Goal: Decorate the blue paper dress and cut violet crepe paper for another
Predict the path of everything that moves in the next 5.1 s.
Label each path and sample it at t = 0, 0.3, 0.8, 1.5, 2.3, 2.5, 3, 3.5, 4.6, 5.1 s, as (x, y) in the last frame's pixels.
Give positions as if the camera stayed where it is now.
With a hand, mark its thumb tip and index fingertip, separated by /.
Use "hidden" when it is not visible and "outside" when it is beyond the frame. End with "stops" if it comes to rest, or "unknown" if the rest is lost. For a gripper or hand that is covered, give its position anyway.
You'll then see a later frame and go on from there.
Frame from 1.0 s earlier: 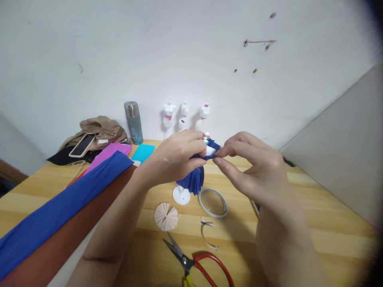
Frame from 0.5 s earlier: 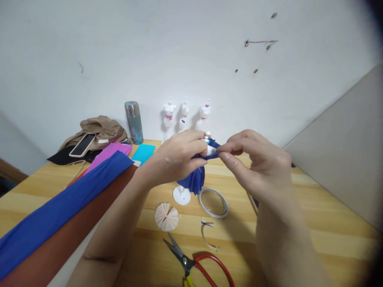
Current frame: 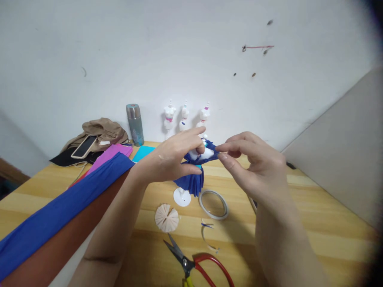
mini mannequin in blue paper dress: (194, 165) (194, 169) (194, 169) (194, 170) (194, 170) (198, 175) (196, 174) (196, 174) (171, 161) (180, 165)
left hand: (198, 168)/(201, 158) (186, 150)/(184, 148) unknown
right hand: (220, 151)/(216, 152) (226, 156)/(221, 151) (230, 154)/(229, 152) (194, 170)/(193, 165) (191, 170)/(190, 162) (192, 171)/(194, 162) (199, 170)/(192, 156) (201, 172)/(195, 162) (200, 256)/(202, 254) (204, 238)/(204, 243)

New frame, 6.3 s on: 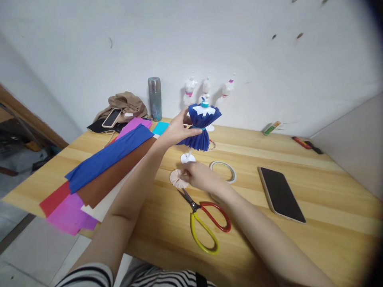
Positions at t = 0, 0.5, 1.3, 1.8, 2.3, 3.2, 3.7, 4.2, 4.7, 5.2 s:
pale pink pleated paper circle: (179, 179) (177, 175) (198, 147) (199, 139) (217, 153) (210, 172) (208, 170) (203, 168) (202, 176) (198, 174)
left hand: (202, 131)/(198, 110) (202, 136)/(202, 118) (197, 149)/(193, 148) (199, 148)/(195, 144) (211, 154)/(207, 153) (205, 178)/(201, 177) (208, 174)/(201, 173) (202, 170)/(195, 171) (203, 172)/(197, 175) (205, 170)/(198, 173)
right hand: (185, 177)/(183, 177) (180, 177)/(182, 179) (198, 154)/(202, 147) (199, 149)/(202, 153) (228, 154)/(227, 156) (208, 142)/(205, 144) (209, 141)/(212, 143) unknown

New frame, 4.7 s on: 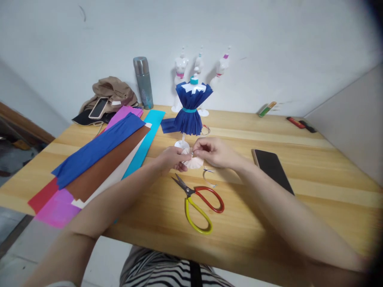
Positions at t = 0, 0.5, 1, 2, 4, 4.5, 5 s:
pale pink pleated paper circle: (192, 160) (190, 159) (190, 158) (191, 157) (192, 150) (192, 151) (192, 154)
left hand: (196, 158)/(191, 161) (197, 155)/(191, 159) (196, 158)/(191, 158) (195, 157)/(190, 157) (193, 152)/(194, 154) (194, 154)/(195, 149) (195, 158)/(196, 148)
right hand: (192, 153)/(197, 155) (192, 155)/(194, 159) (191, 155)/(192, 156) (200, 126)/(204, 129) (190, 148)/(197, 155) (189, 154)/(193, 152) (191, 156)/(194, 153)

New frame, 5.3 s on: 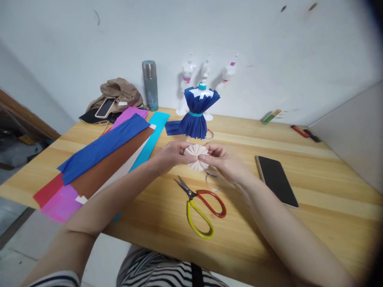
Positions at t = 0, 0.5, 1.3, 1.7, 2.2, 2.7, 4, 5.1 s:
pale pink pleated paper circle: (197, 157) (190, 163) (190, 151) (191, 154) stops
left hand: (201, 161)/(201, 154) (194, 155)/(188, 160) (188, 147)/(186, 157) (192, 155)/(189, 162) (191, 153)/(191, 157) (192, 153)/(193, 157) (191, 148)/(190, 151) (192, 151)/(190, 153)
right hand: (196, 157)/(199, 156) (189, 160)/(193, 159) (188, 156)/(191, 160) unknown

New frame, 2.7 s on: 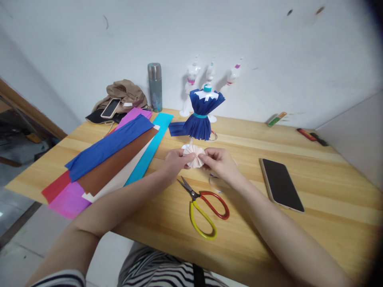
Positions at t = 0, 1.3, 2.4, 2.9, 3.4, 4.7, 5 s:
left hand: (196, 154)/(197, 158) (196, 149)/(194, 152) (196, 152)/(194, 154) (191, 149)/(194, 159) (186, 143)/(187, 155) (186, 152)/(187, 156) (185, 156)/(185, 158)
right hand: (196, 155)/(203, 165) (196, 158)/(205, 164) (192, 158)/(198, 162) (194, 160)/(199, 163) (190, 164)/(198, 169) (190, 167)/(195, 170) (190, 169)/(197, 171)

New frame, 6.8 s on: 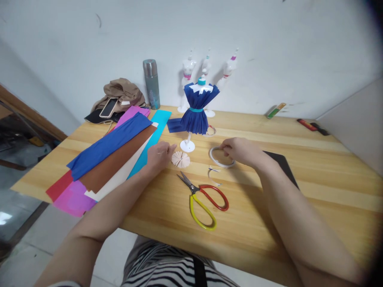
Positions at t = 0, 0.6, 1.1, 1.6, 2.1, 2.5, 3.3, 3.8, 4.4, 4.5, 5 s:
pale pink pleated paper circle: (181, 159) (181, 160) (181, 160) (186, 156) (191, 156) (190, 154) (189, 148) (198, 161) (203, 169) stops
left hand: (173, 145)/(169, 155) (173, 151)/(170, 159) (175, 153)/(173, 159) (177, 154)/(175, 155) (182, 155)/(181, 158) (185, 159)/(184, 163) (178, 152)/(182, 155) (183, 164)/(185, 169) (200, 166)/(194, 162) (200, 167)/(194, 167) (197, 169)/(194, 170)

